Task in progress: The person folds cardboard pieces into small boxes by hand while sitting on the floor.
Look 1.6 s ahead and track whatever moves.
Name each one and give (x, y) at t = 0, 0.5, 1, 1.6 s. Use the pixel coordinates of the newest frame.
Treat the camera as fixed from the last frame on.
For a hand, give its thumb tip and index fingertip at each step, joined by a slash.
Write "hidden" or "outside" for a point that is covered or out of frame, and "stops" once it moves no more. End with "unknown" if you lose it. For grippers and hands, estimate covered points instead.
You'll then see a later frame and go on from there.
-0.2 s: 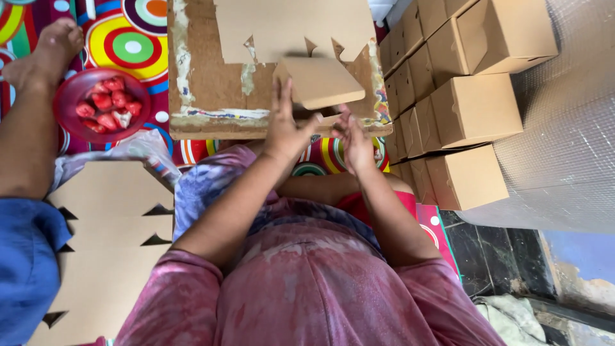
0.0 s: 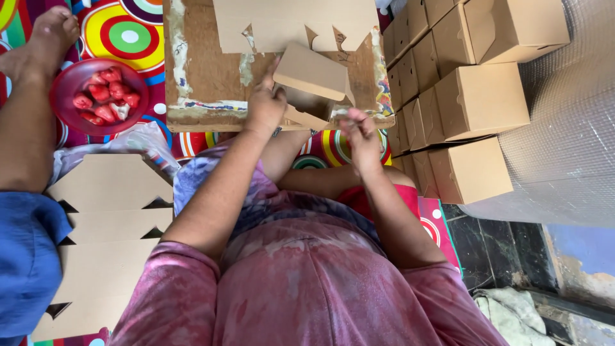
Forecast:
small brown cardboard box: (311, 86) (312, 88) (316, 71) (307, 81)
left hand: (279, 90)/(278, 56) (278, 82)/(254, 51) (344, 110)/(329, 110) (330, 106)/(329, 108)
right hand: (350, 127)/(350, 112) (353, 104)/(353, 98) (357, 103)/(359, 89) (340, 109)/(346, 92)

